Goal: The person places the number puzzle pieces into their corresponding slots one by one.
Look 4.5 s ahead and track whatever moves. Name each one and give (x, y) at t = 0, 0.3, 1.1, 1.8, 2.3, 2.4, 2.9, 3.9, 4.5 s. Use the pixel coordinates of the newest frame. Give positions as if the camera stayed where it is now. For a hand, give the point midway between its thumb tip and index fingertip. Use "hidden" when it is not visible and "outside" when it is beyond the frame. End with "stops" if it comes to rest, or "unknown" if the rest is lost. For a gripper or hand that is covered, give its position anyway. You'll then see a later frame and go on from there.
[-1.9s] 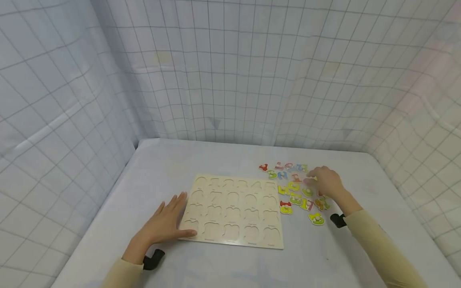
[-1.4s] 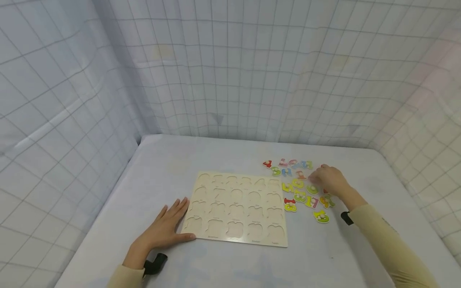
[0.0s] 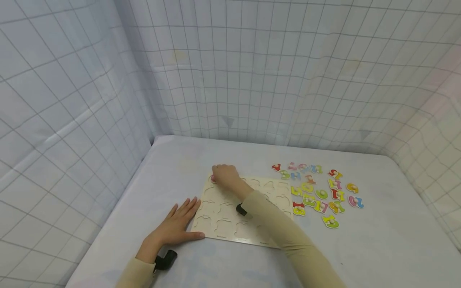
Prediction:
orange-red number 1 piece: (310, 179) (310, 179) (310, 179) (310, 179) (311, 177) (310, 177) (290, 173) (229, 181) (226, 181)
right hand: (208, 175) (205, 177) (229, 171) (299, 176) (301, 178) (301, 179) (283, 176) (223, 179) (220, 178)

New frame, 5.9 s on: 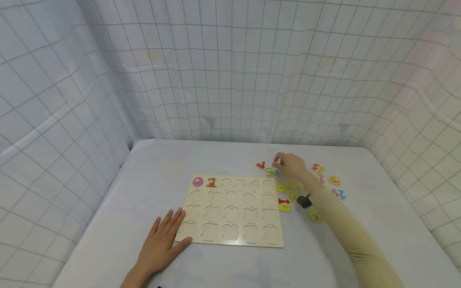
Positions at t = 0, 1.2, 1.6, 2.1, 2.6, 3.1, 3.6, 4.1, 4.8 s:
blue number 2 piece: (278, 173) (273, 168) (246, 175) (225, 182) stops
right hand: (265, 164) (268, 171) (241, 177) (220, 181) (219, 182) (220, 183) (220, 184) (236, 174) (262, 171)

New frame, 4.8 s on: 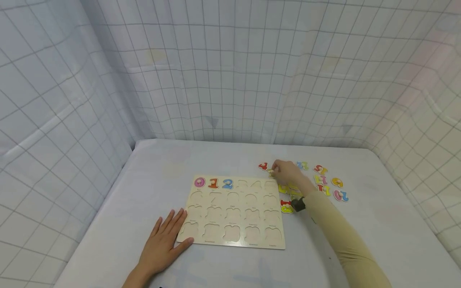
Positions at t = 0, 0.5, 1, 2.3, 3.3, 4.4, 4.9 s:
green number 3 piece: (272, 173) (271, 172) (249, 181) (242, 184) stops
red number 4 piece: (263, 166) (263, 166) (263, 166) (263, 166) (263, 166) (258, 175) (256, 185)
right hand: (264, 172) (263, 171) (243, 179) (236, 185) (256, 163) (252, 174) (250, 185)

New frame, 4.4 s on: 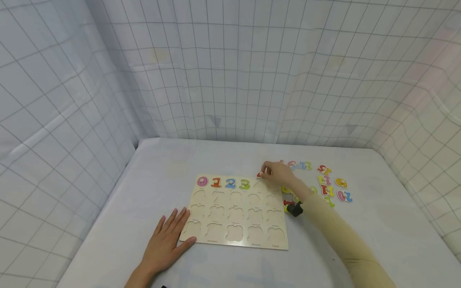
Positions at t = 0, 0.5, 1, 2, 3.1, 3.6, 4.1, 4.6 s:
red number 4 piece: (261, 174) (258, 184) stops
yellow number 5 piece: (286, 190) (286, 190) (286, 190) (286, 190) (286, 188) (279, 185) (272, 186) (272, 186)
right hand: (254, 174) (253, 184) (251, 185) (264, 174) (278, 188) (272, 184) (266, 186) (265, 186)

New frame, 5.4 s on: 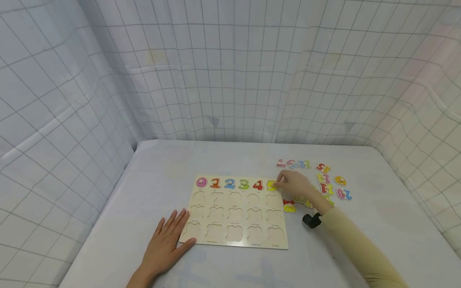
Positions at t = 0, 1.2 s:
right hand: (269, 184) (303, 189)

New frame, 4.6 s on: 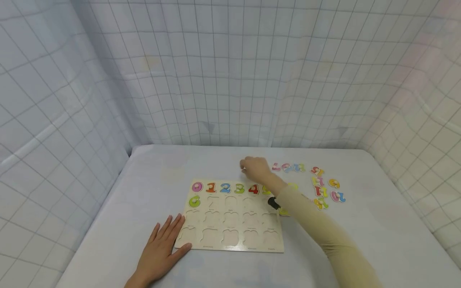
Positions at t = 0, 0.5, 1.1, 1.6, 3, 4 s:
pink number 7 piece: (276, 167) (275, 167) (273, 167) (274, 167) (269, 171) (211, 200)
right hand: (234, 171) (264, 167) (266, 168) (266, 168) (262, 169) (204, 194)

